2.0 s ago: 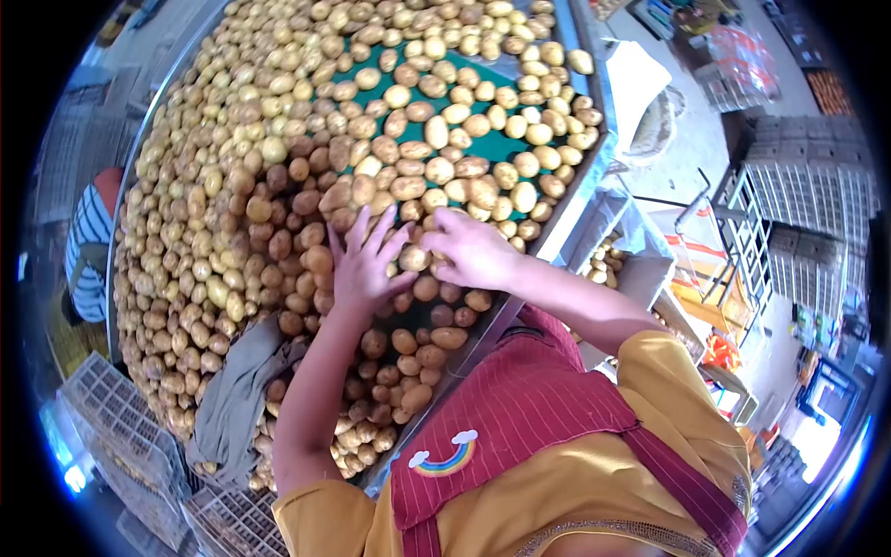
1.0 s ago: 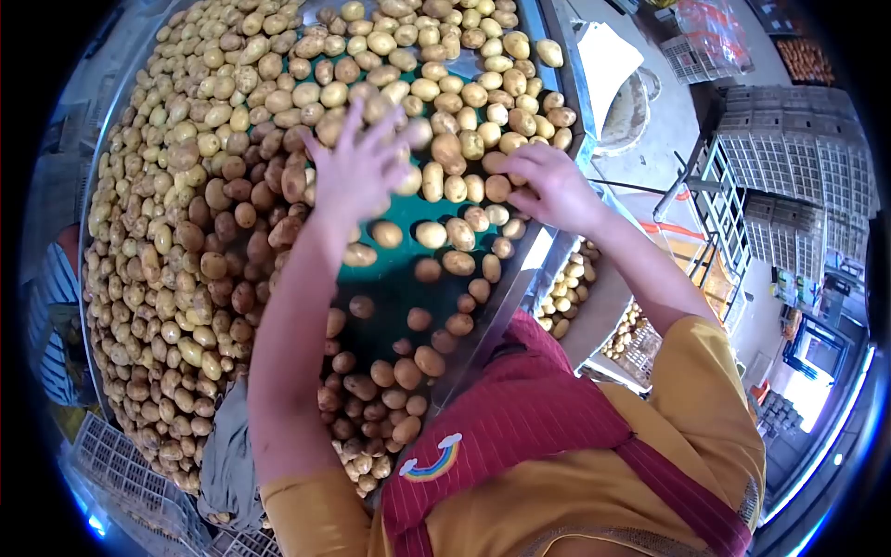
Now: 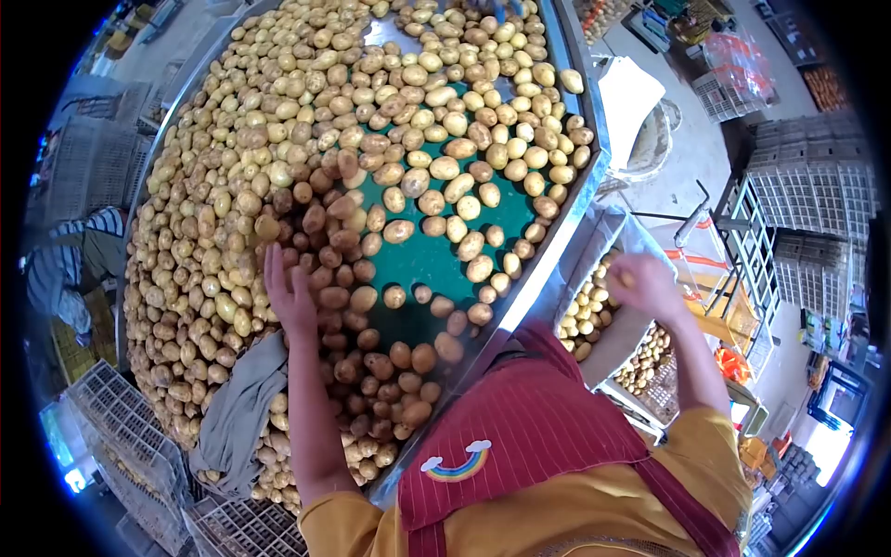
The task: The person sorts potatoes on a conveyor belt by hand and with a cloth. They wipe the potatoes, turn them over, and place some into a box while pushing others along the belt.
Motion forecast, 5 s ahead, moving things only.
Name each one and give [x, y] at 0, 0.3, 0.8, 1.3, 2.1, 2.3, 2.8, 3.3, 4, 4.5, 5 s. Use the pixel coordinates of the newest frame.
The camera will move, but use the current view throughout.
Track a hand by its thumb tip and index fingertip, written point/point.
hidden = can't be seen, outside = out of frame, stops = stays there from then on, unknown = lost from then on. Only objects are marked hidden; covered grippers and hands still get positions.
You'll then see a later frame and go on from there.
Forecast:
oblong brown potato: hidden hidden hidden hidden [390, 53] [407, 93] [548, 266] [529, 305] [502, 318] [496, 322] [480, 315]
small round potato: hidden hidden hidden hidden hidden hidden hidden hidden hidden [278, 203] [398, 273]
left hand: [297, 268]/[278, 244] [297, 256]/[279, 237] [326, 194]/[307, 182] [469, 166]/[470, 137] [320, 143]/[306, 124] [370, 184]/[345, 152] [469, 327]/[469, 293] [247, 238]/[221, 243] [474, 251]/[469, 209] [308, 228]/[296, 213] [408, 275]/[399, 250]
right hand: [616, 282]/[617, 274] [602, 300]/[593, 261] [463, 221]/[443, 220] [469, 70]/[460, 65] [399, 37]/[380, 53] [421, 83]/[381, 90] [532, 250]/[526, 232] [505, 279]/[492, 273] [475, 297]/[464, 290] [465, 306]/[456, 298] [456, 264]/[435, 290]

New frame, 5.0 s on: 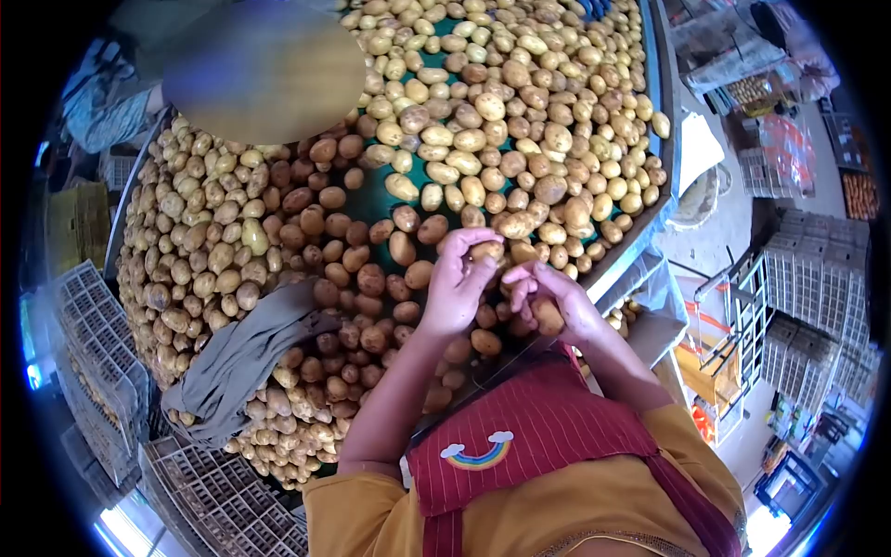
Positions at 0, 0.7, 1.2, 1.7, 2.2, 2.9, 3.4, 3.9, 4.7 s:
grey cloth: [244, 359] [244, 359] [244, 359] [241, 383] [323, 371] [361, 355] [307, 348] [370, 320] [325, 187]
oblong brown potato: [547, 316] [627, 344] hidden hidden hidden hidden hidden hidden hidden
small round potato: [486, 253] [637, 313] hidden hidden hidden hidden hidden hidden hidden
left hand: [490, 259]/[487, 230] [563, 333]/[581, 272] [273, 359]/[222, 337] [232, 360]/[227, 361] [337, 389]/[311, 349] [288, 329]/[296, 305] unknown
right hand: [539, 261]/[506, 280] [643, 307]/[627, 310] [684, 388]/[694, 388] [528, 326]/[526, 303] [482, 298]/[471, 269] [460, 366]/[464, 343] [426, 264]/[395, 255] [640, 281]/[616, 260] unknown

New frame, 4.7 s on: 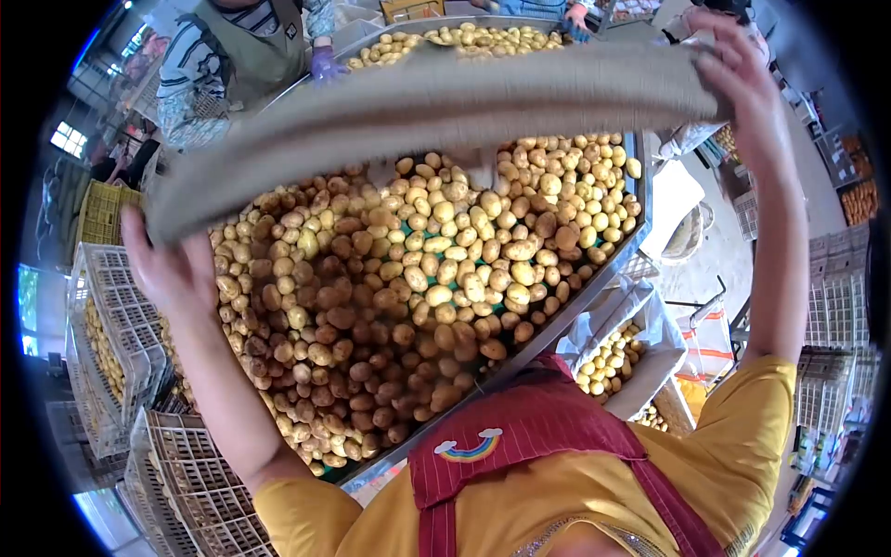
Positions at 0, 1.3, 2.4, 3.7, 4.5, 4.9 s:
grey cloth: [432, 111] [469, 203] [537, 98] [511, 201] [508, 219] [494, 235]
left hand: [134, 212]/[158, 178] [452, 279]/[452, 236] [510, 103]/[507, 90] [467, 259]/[454, 238] [503, 289]/[519, 273] [497, 297]/[511, 278]
right hand: [702, 56]/[687, 28] [505, 260]/[483, 211] [551, 142]/[556, 128] [594, 106]/[576, 99] [620, 248]/[627, 218] [481, 119]/[485, 115]

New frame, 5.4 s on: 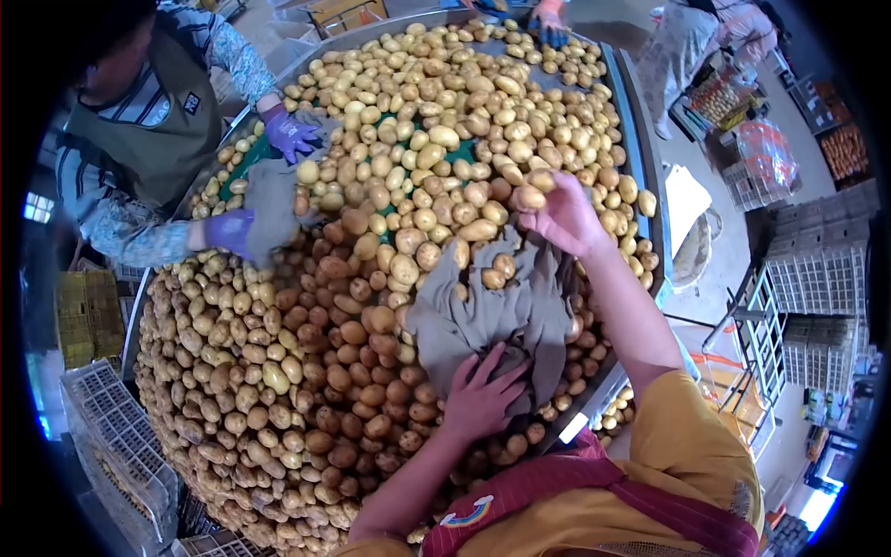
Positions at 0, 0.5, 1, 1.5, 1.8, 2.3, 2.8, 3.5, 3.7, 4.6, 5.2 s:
grey cloth: [490, 320] [479, 339] [453, 376] [452, 367] [462, 367] [487, 386] [454, 322] [374, 239] [264, 367] [364, 382] [292, 452]
pair of yellow potatoes: [533, 191] [522, 219] [482, 273] [538, 302] [573, 320] hidden hidden hidden hidden hidden hidden
left hand: [505, 409]/[518, 386] [421, 439]/[419, 419] [473, 435]/[466, 418] [494, 405]/[486, 399] [494, 405]/[481, 396] [492, 425]/[489, 395] [398, 426]/[400, 370] [326, 288]/[300, 261] [240, 468]/[188, 441] [418, 383]/[402, 357] [320, 423]/[295, 405]
right hand: [555, 170]/[531, 174] [525, 220]/[513, 194] [498, 276]/[474, 269] [437, 223]/[413, 212] [573, 313]/[563, 306] [633, 439]/[665, 380] [573, 375]/[547, 340] [567, 265]/[564, 258] [535, 269]/[532, 259] [593, 316]/[587, 308] [678, 421]/[680, 414]

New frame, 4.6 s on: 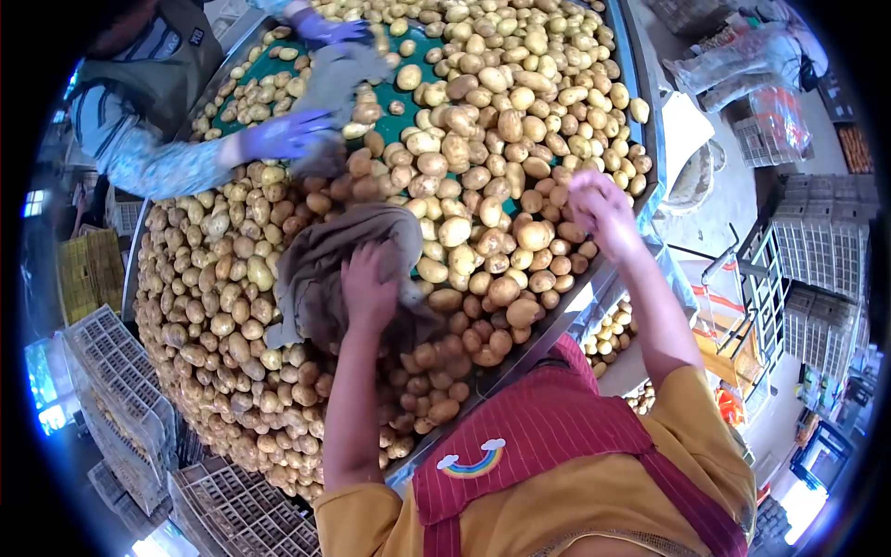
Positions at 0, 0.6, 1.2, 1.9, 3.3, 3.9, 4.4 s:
grey cloth: [348, 278] [270, 350] stops
small brown potato: hidden hidden [522, 265] [519, 235] [633, 306] [673, 371] [724, 393]
blemished yellow potato: hidden hidden hidden [487, 226] [617, 283] [666, 350] [729, 378]
left hand: [399, 270]/[383, 244] [288, 295]/[264, 273] [518, 269]/[509, 222] [380, 123]/[381, 107] [599, 292]/[613, 266] [641, 352]/[656, 337] [549, 325]/[556, 310]
right hand: [576, 195]/[570, 187] [675, 349]/[677, 342] [529, 233]/[509, 226] [502, 222]/[490, 213] [607, 305]/[629, 260] [657, 362]/[675, 345] [723, 379]/[740, 375]

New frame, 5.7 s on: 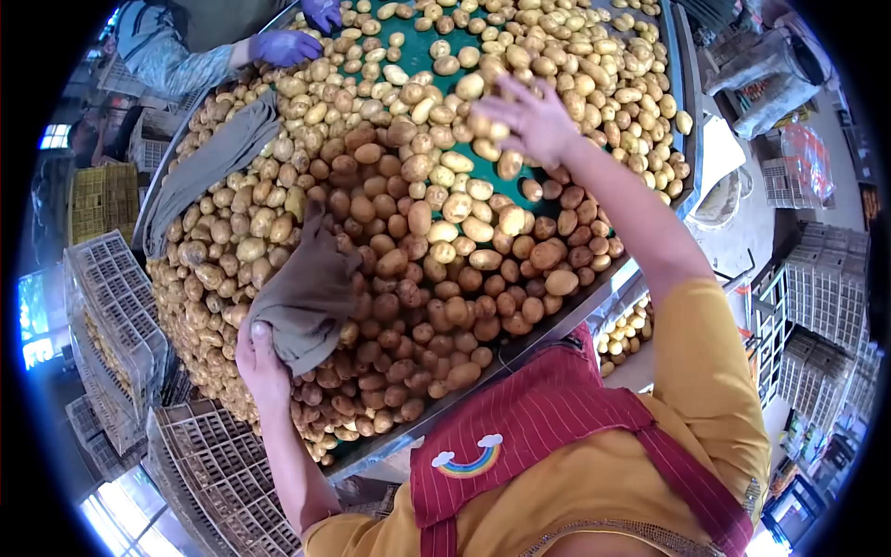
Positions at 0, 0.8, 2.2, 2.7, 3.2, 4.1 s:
grey cloth: [306, 295] [363, 317] [347, 315] stops
small tan potato: hidden hidden [625, 296] [680, 393] hidden hidden
left hand: [259, 322]/[263, 307] [367, 368]/[358, 331] [548, 227]/[541, 207] [587, 307]/[608, 278] [479, 174]/[487, 156] [535, 69]/[554, 54]
right hand: [494, 143]/[468, 108] [500, 234]/[496, 222] [623, 268]/[607, 253] [669, 392]/[679, 386] [751, 401]/[748, 401] [568, 225]/[556, 187]

